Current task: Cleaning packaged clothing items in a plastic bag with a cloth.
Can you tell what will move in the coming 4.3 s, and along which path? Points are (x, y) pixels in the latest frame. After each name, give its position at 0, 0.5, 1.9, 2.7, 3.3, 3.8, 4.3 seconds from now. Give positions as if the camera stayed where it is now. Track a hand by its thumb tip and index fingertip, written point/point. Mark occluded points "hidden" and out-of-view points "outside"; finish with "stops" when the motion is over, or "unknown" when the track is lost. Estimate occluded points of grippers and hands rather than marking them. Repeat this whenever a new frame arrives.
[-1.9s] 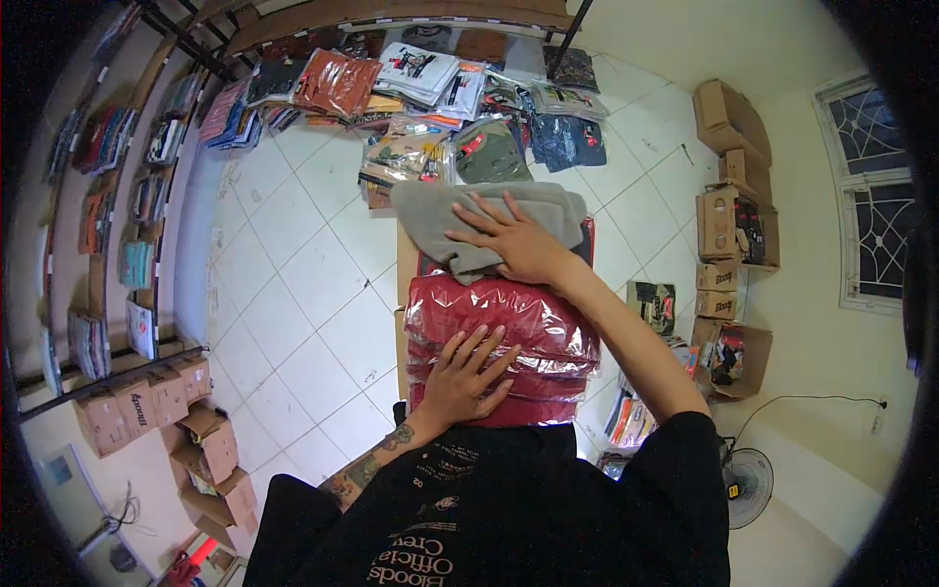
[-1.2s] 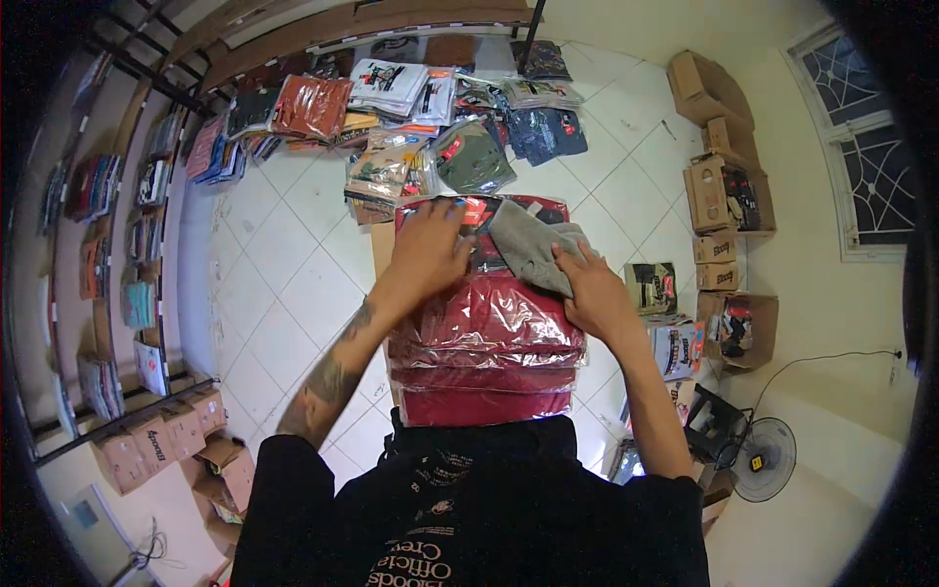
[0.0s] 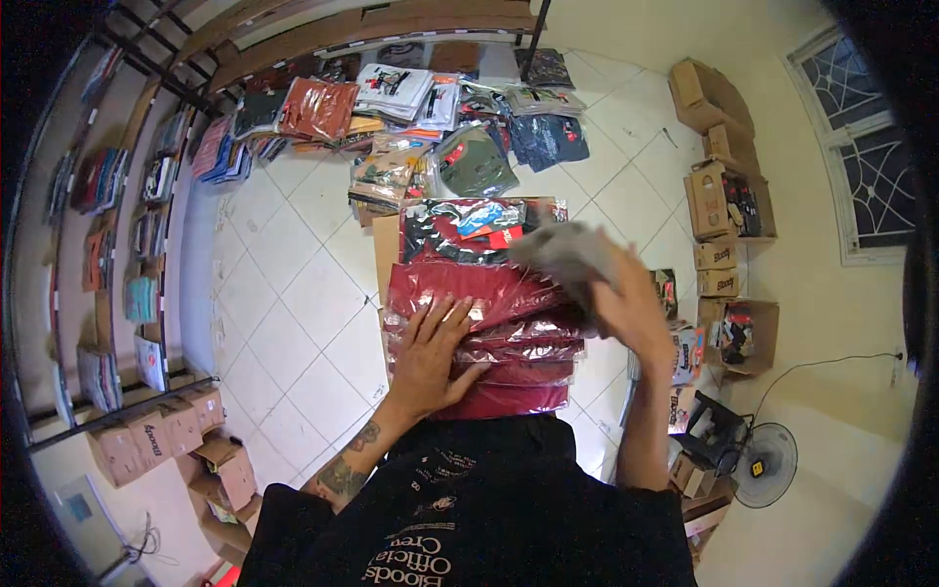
grey cleaning cloth: (566, 255) (478, 275) (444, 250) (535, 207) (542, 255) (642, 283) (615, 322)
left hand: (483, 361)/(472, 318) (484, 374)/(481, 340) (488, 368)/(486, 335) (494, 373)/(477, 312) (519, 372)/(471, 296) (468, 369)/(481, 286) (446, 309)/(429, 262)
right hand: (593, 283)/(582, 242) (443, 313)/(437, 260) (410, 290)/(370, 249) (551, 247)/(554, 211) (568, 271)/(578, 254) (674, 283)/(657, 251) (635, 341)/(621, 315)

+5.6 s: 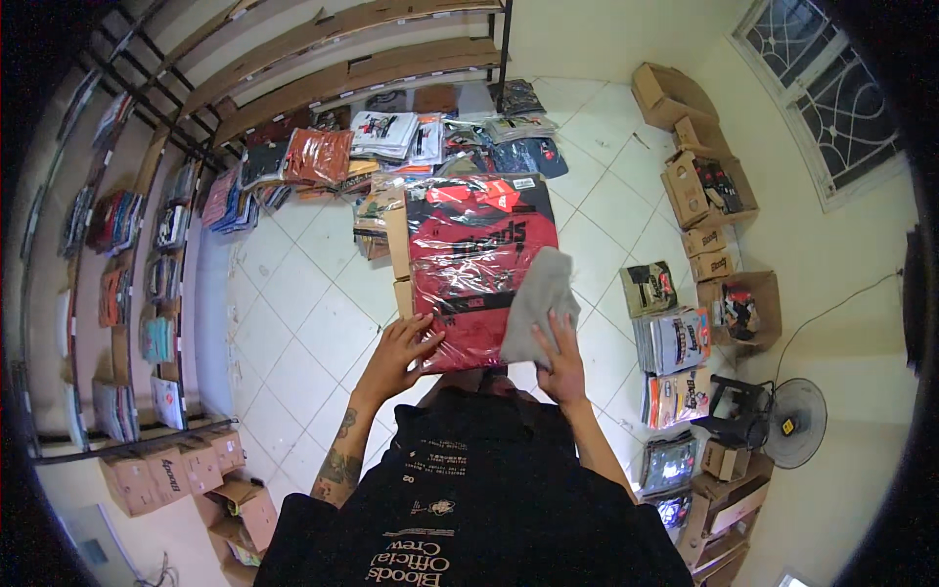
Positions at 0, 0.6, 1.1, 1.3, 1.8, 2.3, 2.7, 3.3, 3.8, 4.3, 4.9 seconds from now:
grey cleaning cloth: (540, 305) (604, 310) (486, 259) (509, 256) (559, 274) (477, 241) (503, 253) (607, 233) (478, 248) (541, 255) (565, 255)
left hand: (428, 363)/(443, 333) (416, 237)/(409, 249) (418, 240)/(423, 242) (420, 238)/(423, 249) (418, 239)/(421, 250) (417, 244)/(424, 248) (417, 237)/(417, 256) (417, 237)/(417, 254) (405, 254)/(414, 241) (415, 236)/(420, 251) (414, 236)/(422, 247)
right hand: (543, 362)/(534, 327) (603, 331)/(602, 311) (429, 273)/(425, 235) (473, 254)/(470, 228) (568, 256)/(569, 249) (428, 240)/(444, 190) (454, 263)/(452, 234) (617, 225)/(609, 226) (421, 265)/(425, 231) (511, 261)/(517, 239) (531, 264)/(579, 251)

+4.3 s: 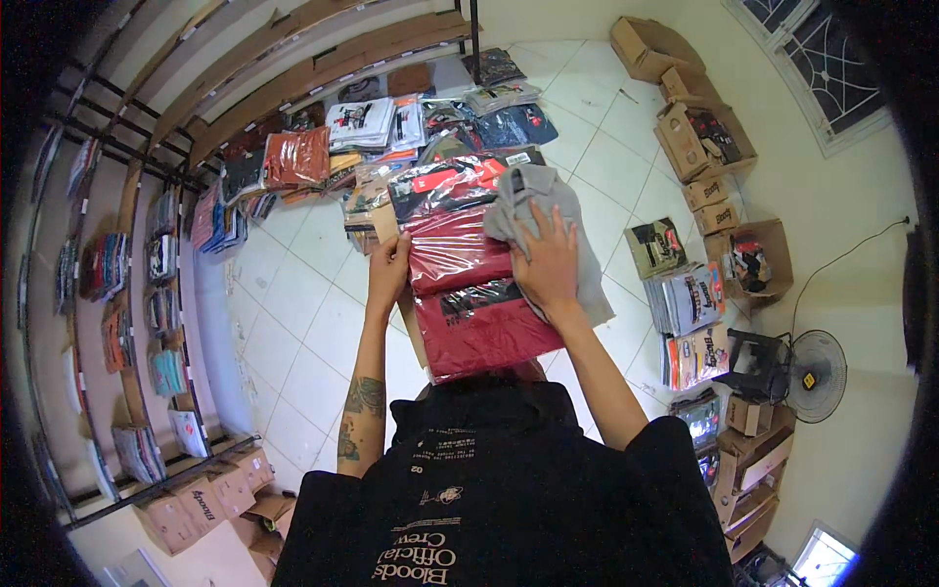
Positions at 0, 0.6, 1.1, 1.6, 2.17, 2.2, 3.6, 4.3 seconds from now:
grey cleaning cloth: (546, 235) (576, 237) (504, 296) (471, 321) (524, 309) (528, 310) (538, 306) (487, 304)
left hand: (406, 232)/(415, 246) (405, 232)/(415, 242) (408, 231)/(411, 252) (442, 251)/(440, 214) (467, 293)/(478, 237) (467, 294)/(478, 237) (469, 271)/(476, 235) (425, 243)/(472, 236)
right hand: (515, 246)/(518, 221) (539, 253)/(589, 230) (461, 324)/(450, 272) (445, 372)/(420, 334) (511, 349)/(477, 311) (518, 346)/(486, 308) (511, 345)/(492, 305) (487, 350)/(469, 306)

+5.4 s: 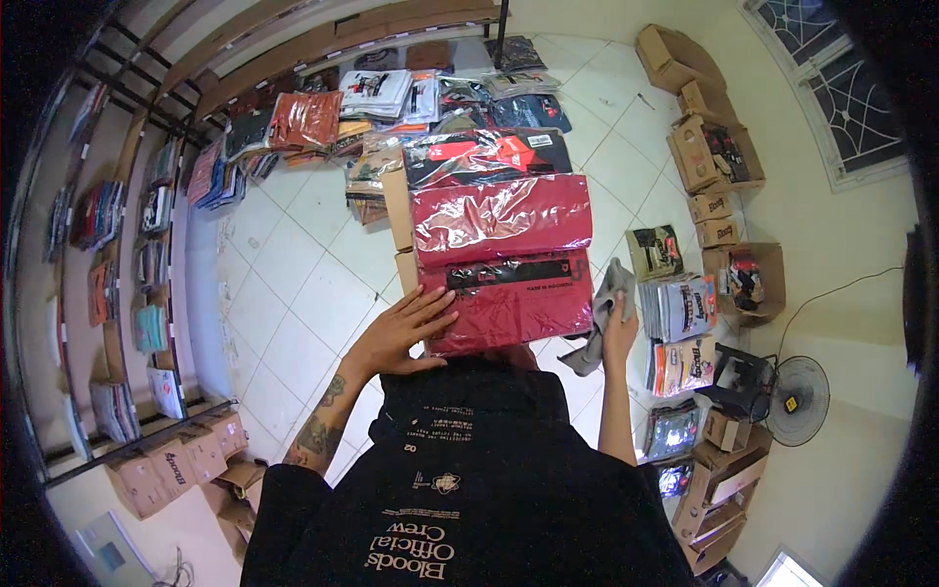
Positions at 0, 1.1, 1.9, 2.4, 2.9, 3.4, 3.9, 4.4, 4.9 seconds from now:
grey cleaning cloth: (603, 314) (601, 319) (422, 232) (482, 222) (521, 216) (556, 214) (582, 209) (484, 221) (500, 224)
left hand: (444, 363)/(459, 313) (435, 246)/(436, 243) (387, 225)/(396, 209) (423, 206)/(428, 207) (424, 203)/(428, 211) (423, 203)/(427, 211) (424, 200)/(427, 208) (422, 199)/(432, 200) (423, 201)/(427, 212)
right hand: (618, 295)/(615, 293) (622, 304)/(617, 299) (422, 274)/(380, 236) (470, 250)/(463, 204) (512, 243)/(507, 200) (550, 232)/(552, 195) (586, 220)/(594, 202) (452, 235)/(449, 199) (463, 233)/(454, 203)

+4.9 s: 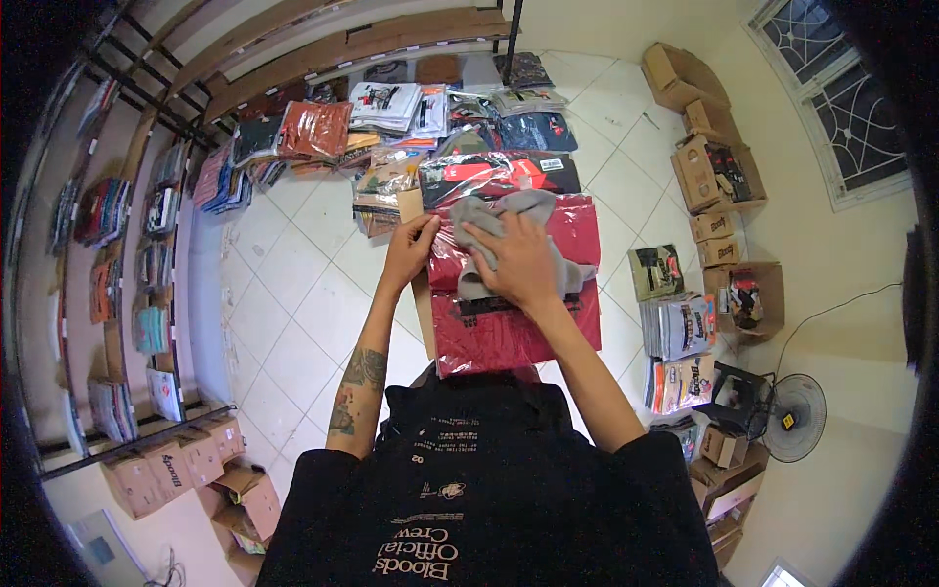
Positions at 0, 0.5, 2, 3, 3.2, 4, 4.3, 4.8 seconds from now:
grey cleaning cloth: (514, 247) (586, 234) (496, 320) (627, 314) (515, 327) (593, 309) (576, 300) (565, 315)
left hand: (438, 219)/(440, 231) (440, 221)/(443, 225) (463, 278)/(477, 249) (475, 333)/(480, 244) (466, 286)/(477, 240) unknown
right hand: (477, 254)/(469, 224) (586, 235)/(592, 216) (458, 352)/(451, 335) (626, 312)/(626, 308) (503, 349)/(501, 331) (595, 308)/(600, 296) (570, 326)/(571, 307) (552, 318)/(559, 302)

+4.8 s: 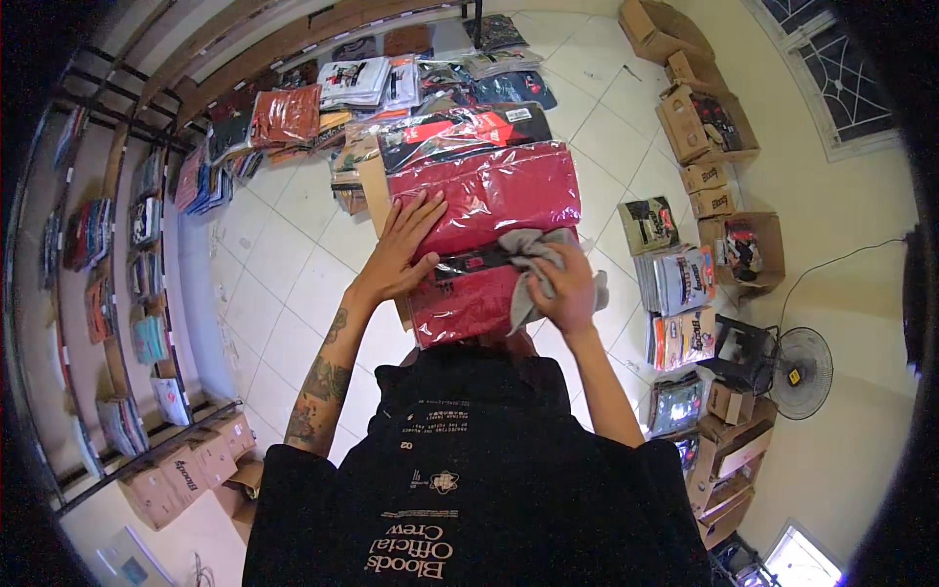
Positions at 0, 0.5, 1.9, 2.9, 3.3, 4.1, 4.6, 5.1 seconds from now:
grey cleaning cloth: (546, 271) (576, 210) (584, 187) (547, 192) (557, 172) (536, 218) (467, 276) (484, 296)
right hand: (532, 276)/(538, 259) (578, 217)/(580, 195) (576, 217)/(571, 175) (552, 199)/(552, 171) (557, 188)/(564, 159) (548, 198)/(541, 171) (493, 271)/(484, 244) (494, 281)/(482, 260)

